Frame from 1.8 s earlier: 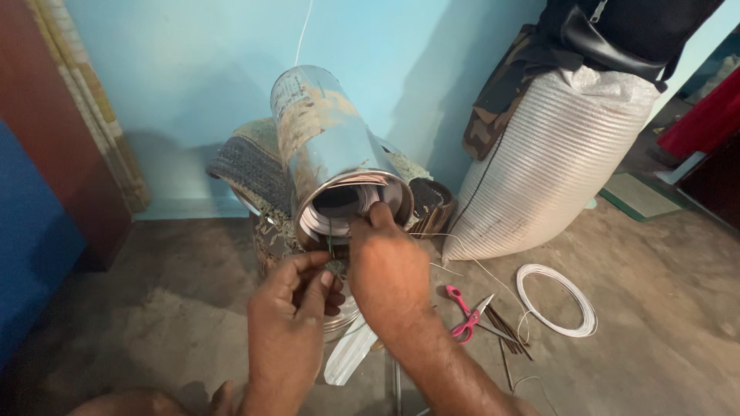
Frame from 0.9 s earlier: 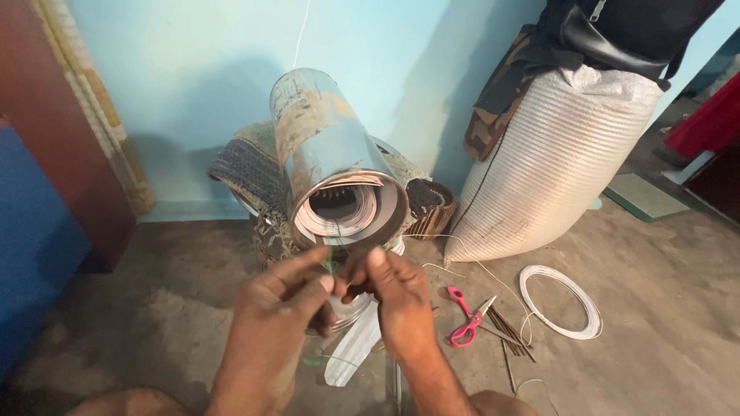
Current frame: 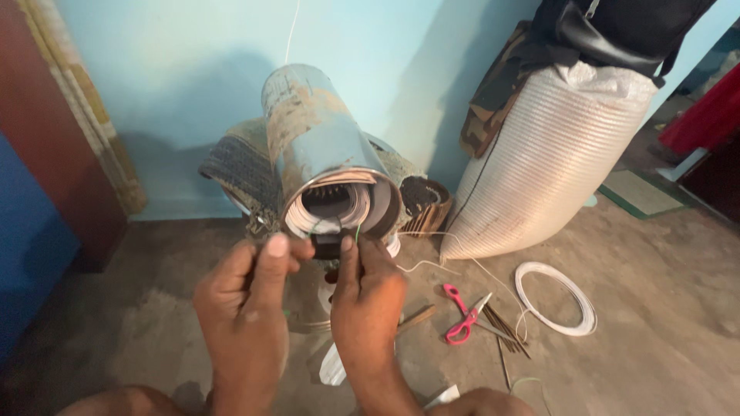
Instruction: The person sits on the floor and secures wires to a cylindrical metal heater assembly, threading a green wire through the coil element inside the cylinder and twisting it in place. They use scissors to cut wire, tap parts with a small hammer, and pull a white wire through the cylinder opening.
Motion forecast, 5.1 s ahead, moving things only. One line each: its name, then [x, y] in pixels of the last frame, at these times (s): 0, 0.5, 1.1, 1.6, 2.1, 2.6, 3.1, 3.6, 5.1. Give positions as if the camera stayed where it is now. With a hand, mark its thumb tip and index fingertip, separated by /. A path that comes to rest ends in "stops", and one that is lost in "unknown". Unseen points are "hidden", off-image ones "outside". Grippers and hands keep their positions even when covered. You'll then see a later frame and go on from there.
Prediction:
green wire: [335, 231] [331, 235] [318, 244] [325, 259] [313, 240] [325, 248] [327, 244] [329, 245] [317, 273]
left hand: [279, 247]/[294, 269] [285, 234]/[313, 260] [293, 241]/[270, 266] [324, 220]/[304, 217] [331, 216]/[328, 220] [330, 219]/[309, 232] [319, 253]/[310, 259] [334, 261]/[344, 247] [331, 255]/[320, 257]
right hand: [348, 240]/[340, 253] [331, 254]/[326, 262] [351, 255]/[353, 246] [339, 286]/[344, 281] [379, 202]/[358, 230] [361, 219]/[354, 245] [380, 245]/[359, 262] [352, 266]/[342, 267] [339, 252]/[319, 230]

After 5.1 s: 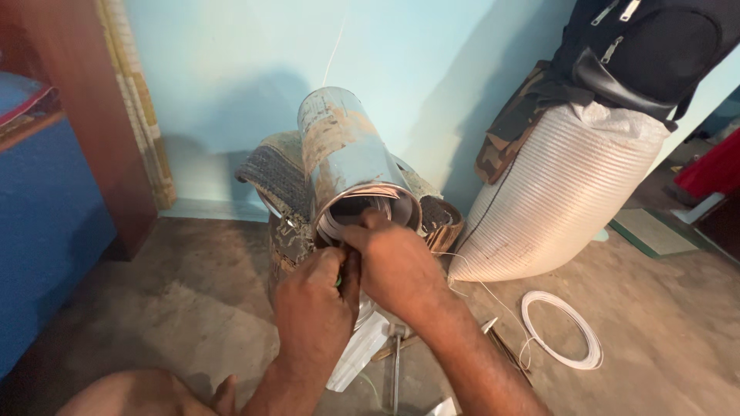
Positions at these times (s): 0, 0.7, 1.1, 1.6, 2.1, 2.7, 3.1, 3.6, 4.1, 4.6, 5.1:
green wire: [340, 275] [352, 253] [348, 263] [348, 253] [346, 269] [323, 271] [346, 246] [354, 246] [374, 269] [379, 264] [371, 281]
left hand: [355, 259]/[345, 260] [352, 260]/[348, 261] [344, 285]/[342, 287] [348, 266]/[339, 290] [346, 266]/[338, 286] [338, 271]/[338, 272] [363, 293]/[357, 282] [334, 260]/[346, 245] [356, 252]/[353, 244] [360, 246]/[347, 240] [358, 255]/[355, 250]
right hand: [361, 258]/[345, 236] [377, 258]/[371, 264] [365, 207]/[362, 208] [373, 232]/[362, 227] [346, 210]/[346, 234] [330, 265]/[344, 259] [360, 282]/[347, 262] [367, 267]/[358, 254] [371, 256]/[365, 247] [373, 250]/[373, 241] [365, 245]/[367, 232]

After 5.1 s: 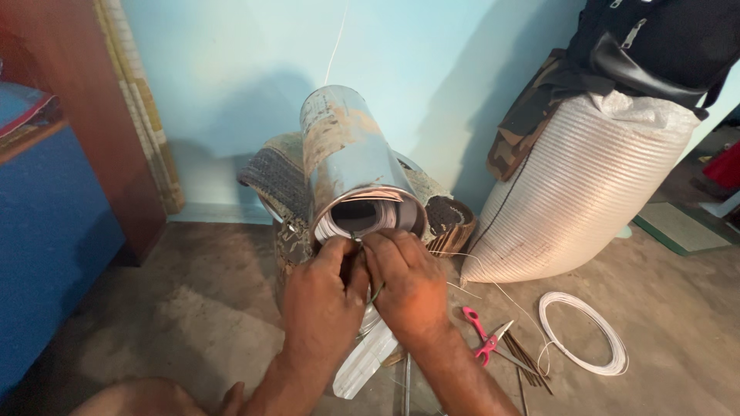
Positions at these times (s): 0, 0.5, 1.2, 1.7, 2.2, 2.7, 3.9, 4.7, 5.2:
green wire: [375, 289] [360, 250] [368, 273] [352, 270] [363, 269] [365, 270] [352, 264] stops
pink-handled scissors: [489, 342] [489, 342] [489, 342] [489, 342] [489, 342] [489, 342] [489, 342] [481, 344] [439, 358]
left hand: [361, 261]/[358, 257] [354, 258]/[350, 259] [350, 273]/[338, 274] [323, 288]/[313, 288] [331, 270]/[343, 277] [354, 281]/[346, 285] [352, 275]/[357, 283] [351, 285]/[352, 287] [353, 286]/[353, 283]
right hand: [367, 251]/[369, 237] [377, 250]/[380, 241] [385, 239]/[400, 243] [367, 219]/[382, 226] [368, 254]/[369, 244] [369, 261]/[380, 258] [383, 396]/[373, 326] [469, 351]/[477, 356] [435, 367]/[430, 367]

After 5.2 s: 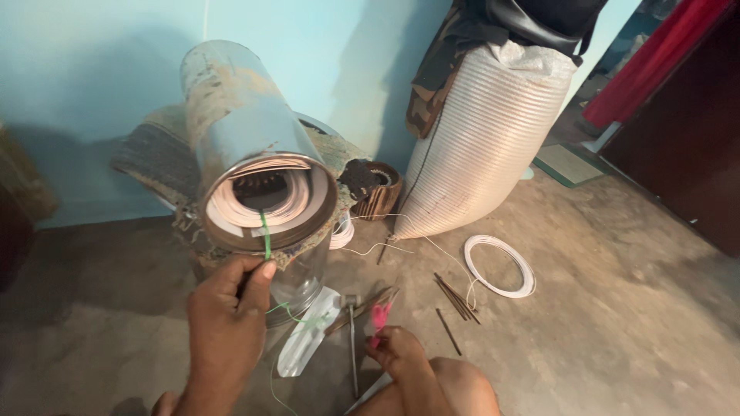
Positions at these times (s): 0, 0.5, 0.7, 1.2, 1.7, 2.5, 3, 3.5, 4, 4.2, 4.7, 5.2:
green wire: [267, 245] [263, 247] [259, 238] [260, 221] [253, 239] [224, 288] [253, 325] [255, 312] [383, 251] [384, 238] [355, 219] hidden
pink-handled scissors: [380, 317] [363, 306] [346, 332] [285, 326] [272, 282] [363, 317] [350, 323] stops
left hand: [271, 268]/[272, 264] [267, 269]/[263, 258] [254, 261]/[248, 255] [249, 234]/[239, 240] [247, 262]/[253, 231] [228, 306]/[236, 301] [254, 323]/[259, 324] [240, 297]/[242, 292] [133, 142]/[128, 131] [175, 85]/[200, 91] [180, 87]/[219, 95] [183, 90]/[212, 90]
right hand: [377, 326]/[373, 326] [369, 359]/[347, 336] [366, 398]/[319, 368] [331, 361]/[282, 362] [324, 300]/[267, 326] [374, 378]/[328, 344] [354, 340]/[363, 332] [304, 346]/[298, 349] [380, 264]/[413, 206] [377, 240]/[412, 195] [324, 227]/[339, 211] [309, 202]/[315, 173]

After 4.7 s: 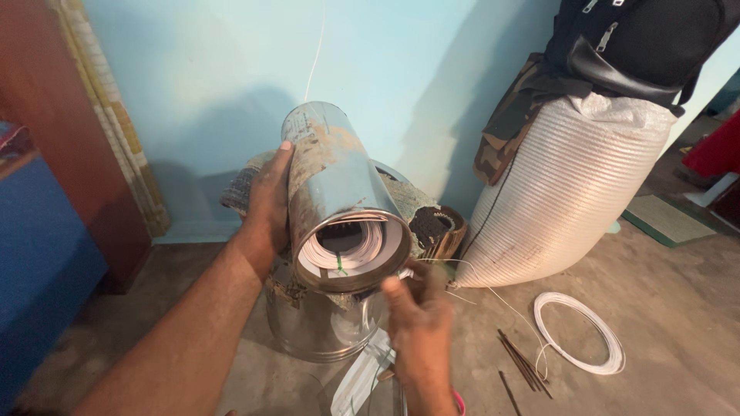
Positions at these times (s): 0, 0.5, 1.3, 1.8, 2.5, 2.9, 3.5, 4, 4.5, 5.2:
green wire: [422, 269] hidden hidden [357, 321] [341, 300] [349, 245] [346, 321] [338, 286] [343, 272] [346, 293]
left hand: [284, 144]/[311, 149] [287, 148]/[306, 145] [283, 150]/[295, 153] [353, 337]/[356, 325] [333, 310]/[333, 304] [306, 339]/[310, 344] [337, 374]/[335, 373] [330, 321]/[323, 301] [347, 284]/[329, 271] [325, 295]/[331, 299]
right hand: [392, 274]/[407, 259] [381, 250]/[388, 223] [376, 273]/[382, 248] [397, 285]/[406, 278] [344, 304]/[339, 291] [361, 239]/[359, 226] [362, 239]/[351, 231] [361, 241]/[362, 238] [361, 243]/[356, 237] [356, 306]/[345, 278]

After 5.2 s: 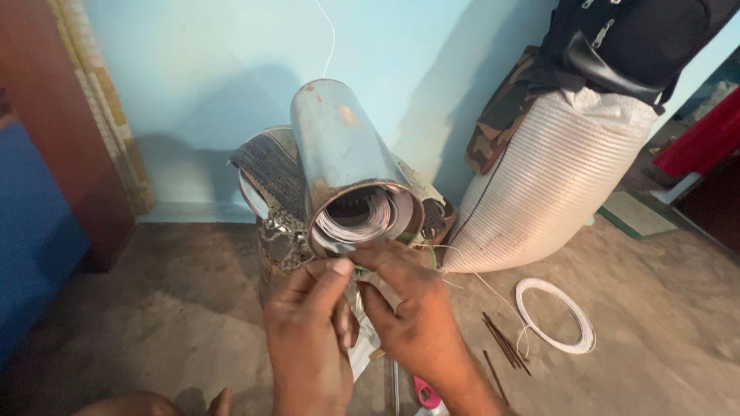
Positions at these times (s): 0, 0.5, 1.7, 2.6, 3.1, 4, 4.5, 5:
green wire: [361, 268] [351, 288] hidden [353, 254] [402, 247] [360, 246] [347, 268] [360, 241]
left hand: [340, 269]/[345, 274] [330, 313]/[350, 326] [345, 263]/[330, 265] [351, 276]/[343, 264] [378, 265]/[370, 259] [351, 261]/[346, 260] [347, 294]/[344, 308] [343, 246]/[343, 245]
right hand: [372, 280]/[362, 252] [374, 222]/[367, 205] [359, 224]/[348, 218] [403, 247]/[426, 230] [401, 270]/[397, 277] [368, 276]/[370, 255] [362, 260]/[355, 257] [361, 260]/[355, 263]

